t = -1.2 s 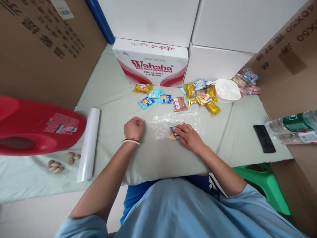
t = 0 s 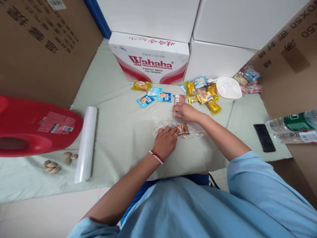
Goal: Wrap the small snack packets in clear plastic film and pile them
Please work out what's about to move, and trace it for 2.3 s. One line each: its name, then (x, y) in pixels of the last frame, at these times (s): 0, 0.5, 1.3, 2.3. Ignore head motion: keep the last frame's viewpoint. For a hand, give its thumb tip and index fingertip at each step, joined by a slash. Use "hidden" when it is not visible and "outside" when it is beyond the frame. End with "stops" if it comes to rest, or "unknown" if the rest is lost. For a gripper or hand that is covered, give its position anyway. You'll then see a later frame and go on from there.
brown and yellow patterned snack packets: (182, 130) (177, 134) (174, 133) (172, 131)
left hand: (176, 136)/(180, 132) (171, 137)/(178, 134) (167, 138)/(170, 128) (177, 132)/(178, 127)
right hand: (175, 116)/(174, 116) (179, 134)/(171, 131) (179, 141)/(173, 129) (178, 140)/(179, 125)

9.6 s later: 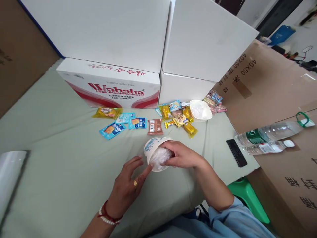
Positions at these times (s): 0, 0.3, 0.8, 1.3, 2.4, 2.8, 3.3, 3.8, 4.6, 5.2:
clear plastic film sheet: hidden hidden (166, 157) (166, 157) (160, 158) (161, 159) (158, 157) (149, 150) (149, 156) (153, 152)
white paper cup: (157, 152) (160, 153) (155, 145) (155, 145) (226, 99) (212, 92) stops
large crumpled plastic film wad: (160, 159) (176, 167) (207, 113) (205, 112) (200, 110) stops
left hand: (142, 169)/(151, 165) (149, 173)/(159, 168) (145, 171)/(152, 165) (140, 173)/(146, 166) (158, 174)/(162, 164) (155, 170)/(158, 160) (150, 155)/(148, 151) (140, 155)/(139, 152) (132, 156)/(126, 153) (135, 160)/(136, 143)
right hand: (161, 165)/(156, 153) (186, 174)/(174, 161) (208, 106)/(210, 108) unknown

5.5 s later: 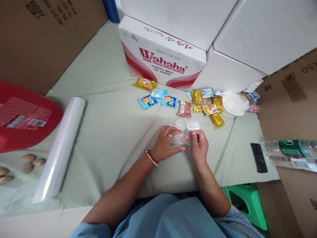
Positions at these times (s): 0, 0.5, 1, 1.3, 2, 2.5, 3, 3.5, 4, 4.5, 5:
clear plastic film sheet: (181, 134) (187, 131) (187, 136) (188, 136) (188, 136) (185, 138) (182, 146) (190, 145) (193, 145) (153, 135) (159, 138)
golden yellow snack packet: (217, 120) (217, 120) (217, 120) (217, 120) (217, 120) (217, 120) (217, 120) (217, 120) (217, 120) (208, 115) (191, 114)
narrow yellow snack bar: (198, 110) (198, 110) (198, 110) (198, 110) (198, 110) (198, 110) (198, 110) (198, 110) (198, 110) (198, 106) (190, 100)
left hand: (184, 145)/(181, 134) (172, 138)/(175, 138) (180, 137)/(178, 139) (180, 137)/(176, 139) (172, 132)/(170, 135) (171, 138)/(172, 139) (178, 144)/(180, 133) (178, 142)/(174, 130) (181, 147)/(179, 134) (142, 150)/(137, 151) (148, 155)/(146, 156)
right hand: (193, 132)/(191, 135) (201, 132)/(200, 136) (195, 133)/(195, 139) (198, 136)/(197, 141) (206, 137)/(205, 142) (197, 137)/(197, 134) (200, 146)/(200, 146) (222, 150)/(212, 145) (218, 140)/(214, 140) (210, 113)/(210, 112) (216, 107)/(221, 106)

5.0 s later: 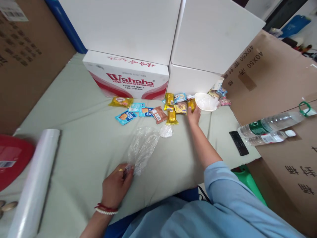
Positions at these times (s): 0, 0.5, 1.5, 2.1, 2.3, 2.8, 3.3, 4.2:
clear plastic film sheet: (142, 148) (142, 153) (166, 153) (172, 153) (172, 153) (164, 153) (160, 159) (160, 163)
yellow and white snack packet: (181, 114) (176, 121) stops
golden yellow snack packet: (192, 104) (179, 106) stops
left hand: (132, 168)/(131, 169) (133, 170)/(135, 171) (145, 156)/(141, 157) (159, 172)/(167, 167) (155, 161)/(152, 153) (143, 159)/(141, 163) (145, 174)/(142, 176) (137, 155)/(134, 156)
right hand: (191, 108)/(195, 106) (178, 109)/(182, 107) (189, 140)/(191, 139) (162, 156)/(162, 160) (164, 156)/(164, 161) (186, 146)/(185, 150) (171, 153)/(173, 143) (187, 146)/(187, 151)

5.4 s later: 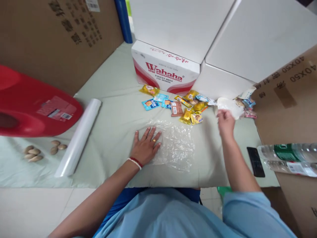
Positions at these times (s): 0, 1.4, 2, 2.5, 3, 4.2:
pale pink snack packet: hidden hidden hidden (196, 104) (196, 104) (172, 145)
left hand: (159, 142)/(161, 132) (160, 137)/(159, 127) (157, 139)/(155, 126) (157, 139)/(156, 126) (157, 138)/(156, 126) (157, 138)/(154, 124)
right hand: (209, 117)/(206, 119) (186, 165)/(183, 166) (195, 139)/(195, 132) (193, 100)/(195, 99) (195, 101)/(196, 99) (173, 111)/(172, 110)

